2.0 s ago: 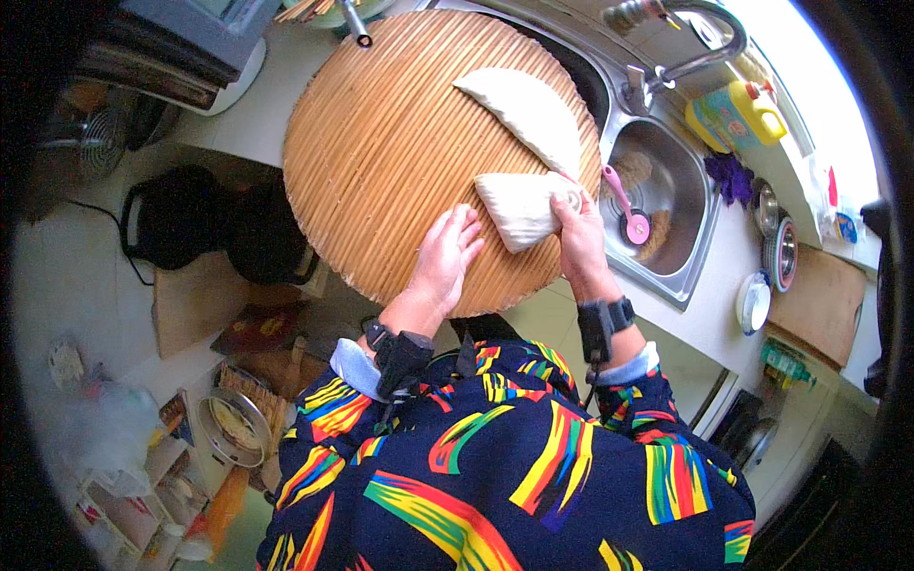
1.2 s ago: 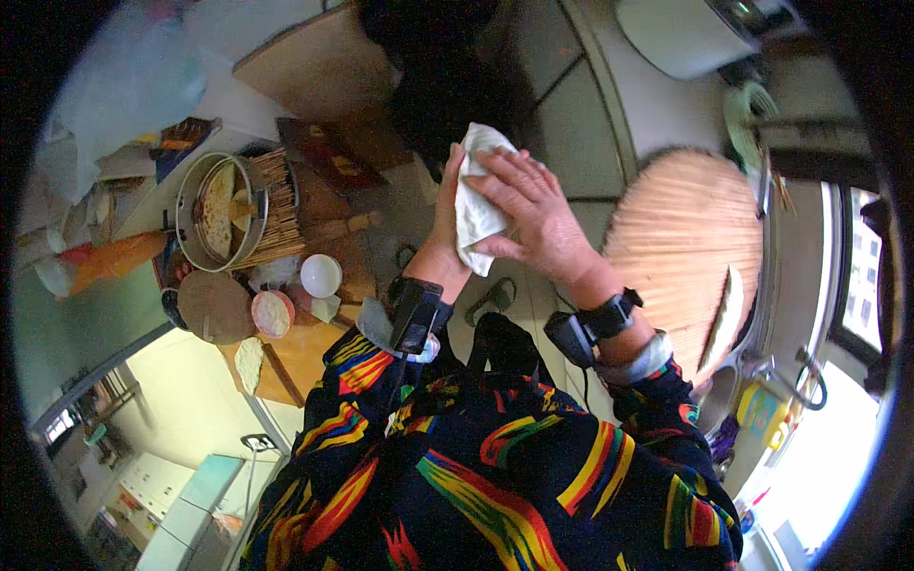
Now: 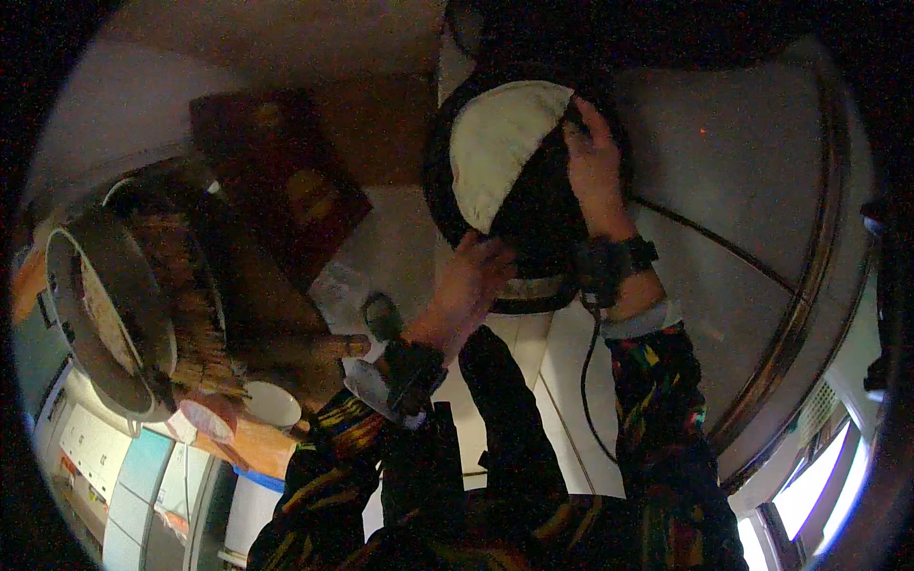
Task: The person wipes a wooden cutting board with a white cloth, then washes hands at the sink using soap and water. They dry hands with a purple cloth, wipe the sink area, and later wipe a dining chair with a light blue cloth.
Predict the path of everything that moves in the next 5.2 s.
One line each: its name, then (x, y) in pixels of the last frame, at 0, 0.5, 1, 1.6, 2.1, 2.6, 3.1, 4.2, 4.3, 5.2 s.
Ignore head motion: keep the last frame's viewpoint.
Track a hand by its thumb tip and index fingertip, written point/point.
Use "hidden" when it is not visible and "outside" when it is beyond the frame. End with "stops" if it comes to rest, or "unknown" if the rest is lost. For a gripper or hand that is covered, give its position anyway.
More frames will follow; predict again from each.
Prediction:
half-moon dough pie: (497, 140) (523, 147) stops
half-moon dough pie: (186, 432) (186, 432) (186, 432) (186, 432) (186, 432) (184, 432) (183, 433) (183, 479) (194, 488) outside
wooden rolling pin: (226, 450) (226, 450) (226, 450) (226, 450) (244, 428) (312, 450) stops
left hand: (485, 245)/(488, 231) (349, 464)/(349, 434) (260, 477)/(262, 468) (218, 488)/(221, 475) (199, 434)/(203, 419) (189, 426)/(194, 425) (186, 425)/(188, 416) (190, 452)/(187, 433) (201, 460)/(202, 441) (378, 536)/(407, 521)
right hand: (557, 124)/(573, 96) (495, 159)/(519, 117) (330, 482)/(324, 459) (276, 518)/(267, 507) (221, 426)/(220, 405) (207, 400)/(211, 396) (191, 404)/(196, 394) (198, 485)/(193, 476) (209, 494)/(206, 485) outside/(415, 564)

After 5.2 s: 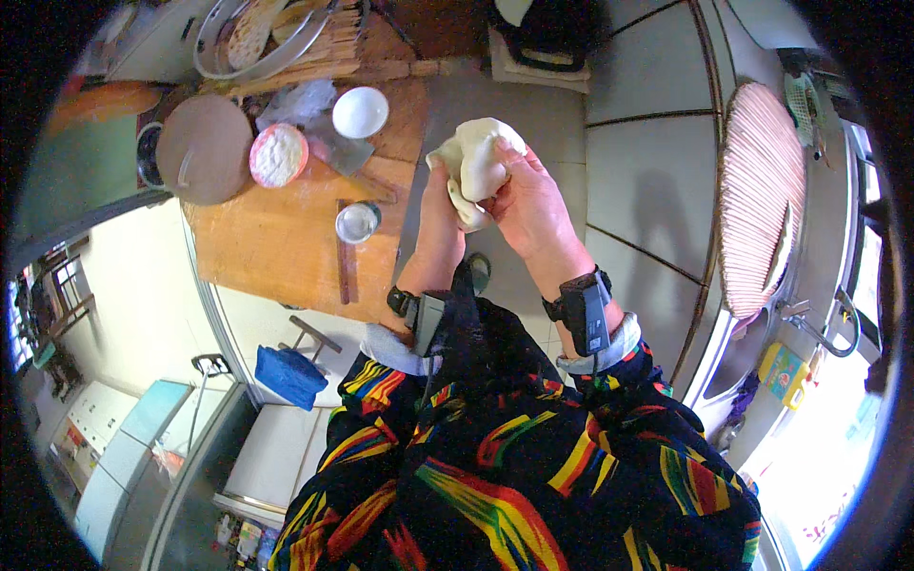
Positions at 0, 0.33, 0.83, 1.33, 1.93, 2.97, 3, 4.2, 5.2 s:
half-moon dough pie: (476, 164) (550, 58) (568, 9) (573, 10) outside (566, 2) (565, 1) outside (559, 11)
left hand: (435, 160)/(470, 153) (465, 78)/(515, 73) outside/(535, 9) (534, 17)/(551, 10) outside (557, 38)/(563, 29) (556, 39)/(563, 30) (554, 40)/(560, 32) (521, 35)/(525, 19)
right hand: (502, 142)/(488, 136) (610, 51)/(585, 41) (598, 30)/(593, 32) (589, 40)/(593, 41) (566, 31)/(564, 32) (570, 4)/outside (571, 3)/outside outside (552, 5)/outside

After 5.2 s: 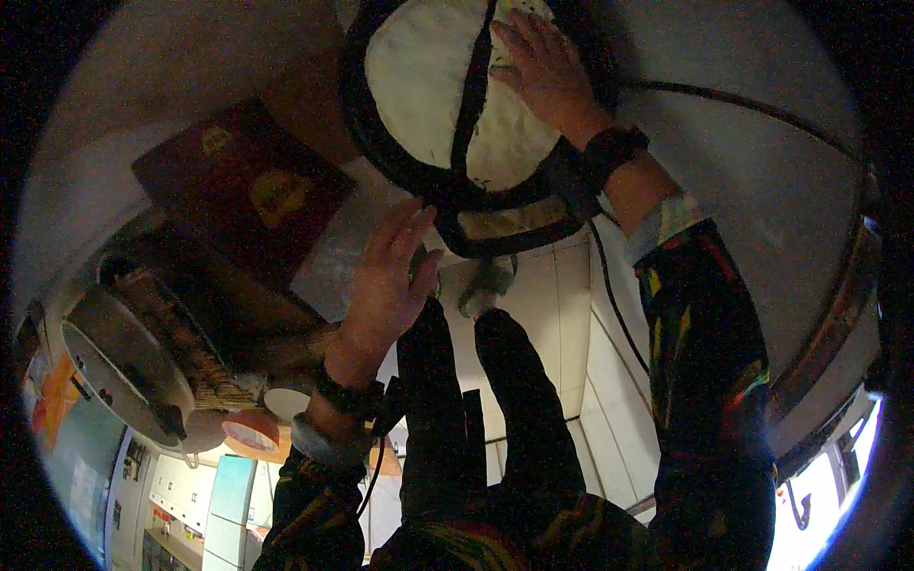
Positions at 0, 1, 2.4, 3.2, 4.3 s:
half-moon dough pie: (511, 121) (528, 83) hidden hidden hidden
black electric griddle lid: hidden hidden (485, 77) (450, 103) (450, 103)
left hand: (431, 255)/(429, 210) (494, 237)/(495, 192) (347, 414)/(330, 375) (366, 473)/(344, 451) (286, 558)/(288, 547)
right hand: (495, 71)/(501, 22) (493, 118)/(497, 65) (646, 227)/(597, 207) (569, 184)/(561, 197) (387, 551)/(351, 548)

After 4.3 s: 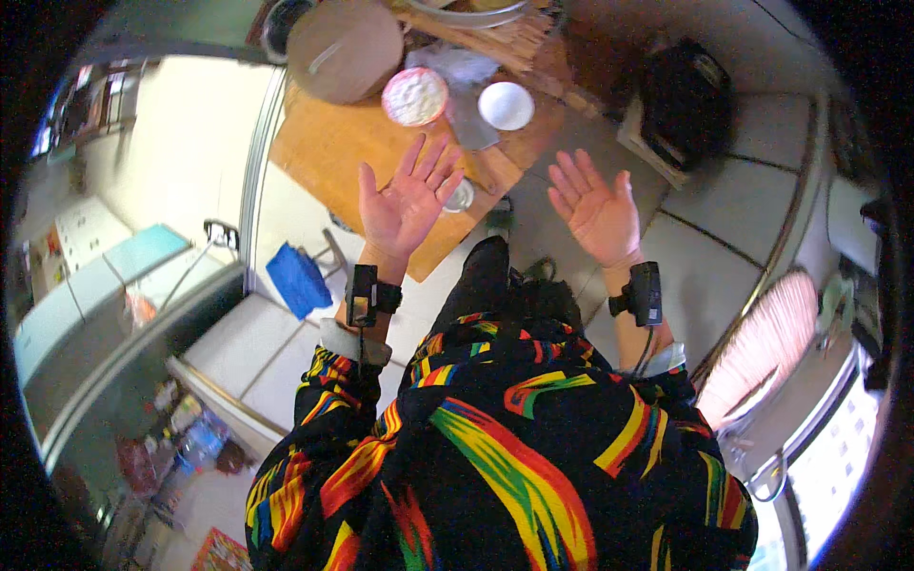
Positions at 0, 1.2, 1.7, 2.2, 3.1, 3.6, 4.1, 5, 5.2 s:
green and white canister: (457, 194) (457, 194) (457, 194) (457, 194) (431, 199) (431, 193) (334, 294) (171, 378) (167, 378)
large steel basin: hidden hidden hidden (286, 479) (286, 479) (286, 479) (286, 479) (240, 394) (242, 397)
left hand: (362, 160)/(426, 135) (613, 381)/(631, 395) (303, 368)/(333, 333) (306, 410)/(330, 382) (289, 407)/(302, 391) (331, 411)/(340, 394) (338, 447)/(338, 430) (253, 418)/(253, 400) (253, 409)/(253, 394)
right hand: (624, 170)/(579, 155) (622, 451)/(619, 427) (696, 393)/(692, 377) (647, 367)/(639, 347) (433, 231)/(448, 189) (439, 202)/(425, 170) (347, 291)/(317, 272) (179, 358)/(166, 370) (176, 363)/(164, 371)

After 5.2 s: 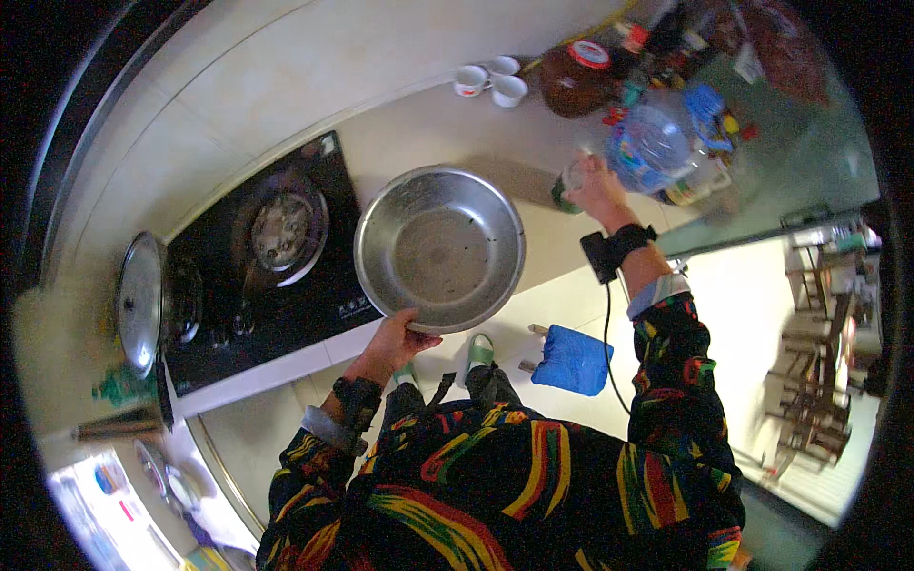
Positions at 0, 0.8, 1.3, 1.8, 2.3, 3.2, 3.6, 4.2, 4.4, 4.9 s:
green and white canister: (574, 187) (494, 249) hidden hidden hidden hidden hidden hidden hidden hidden
large steel basin: (440, 248) (281, 432) outside outside outside stops
purple cloth: (198, 536) (198, 536) (198, 536) (198, 536) (198, 536) (184, 537) (210, 517) (228, 531) (242, 533) (212, 510)
left hand: (414, 304)/(430, 307) (320, 488)/(333, 475) outside outside/(269, 567) outside/(273, 565) outside outside outside outside/(263, 569) outside/(280, 566)
right hand: (568, 193)/(582, 155) (378, 340)/(373, 319) (269, 497)/(258, 484) (222, 464)/(221, 455) (216, 502)/(218, 496) (177, 537)/(173, 533) (216, 523)/(203, 515) (235, 536)/(226, 534) (252, 537)/(241, 536) (217, 518)/(204, 509)

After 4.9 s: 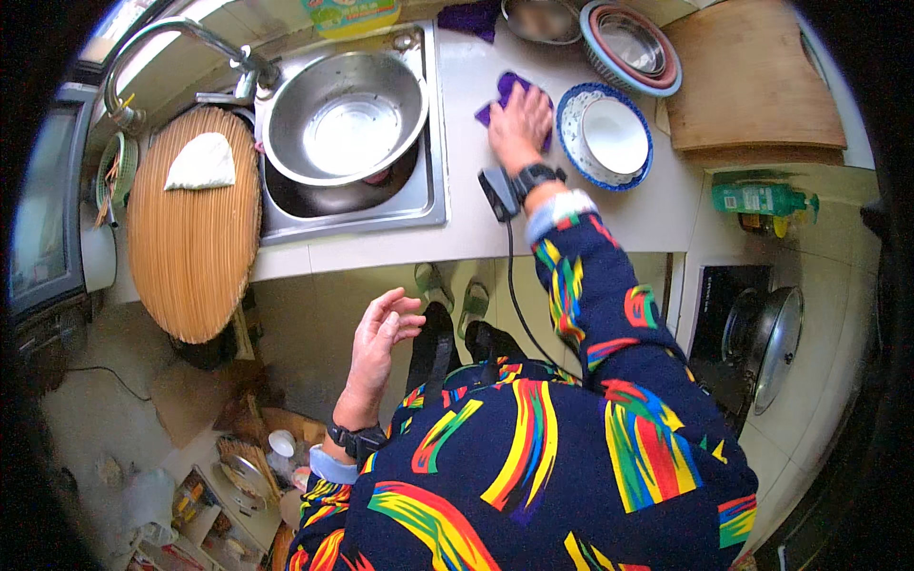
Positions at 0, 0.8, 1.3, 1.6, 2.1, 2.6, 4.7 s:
half-moon dough pie: (201, 163) (201, 163) (201, 163) (201, 163) (201, 163) (201, 163) (176, 265)
round reed tray: (193, 223) (193, 223) (193, 223) (193, 223) (193, 223) (193, 223) (212, 343)
purple cloth: (511, 103) (650, 205) (496, 220) (394, 228) (344, 247) (534, 203) hidden
left hand: (394, 312)/(401, 290) (463, 306)/(468, 287) (372, 327)/(386, 313) (341, 380)/(356, 362) (302, 390)/(317, 374) (190, 363)/(211, 331) (268, 397)/(261, 381)
right hand: (492, 105)/(518, 84) (647, 215)/(659, 202) (491, 237)/(492, 205) (401, 247)/(383, 225) (357, 255)/(333, 236) (536, 193)/(536, 189) (379, 205)/(376, 197)

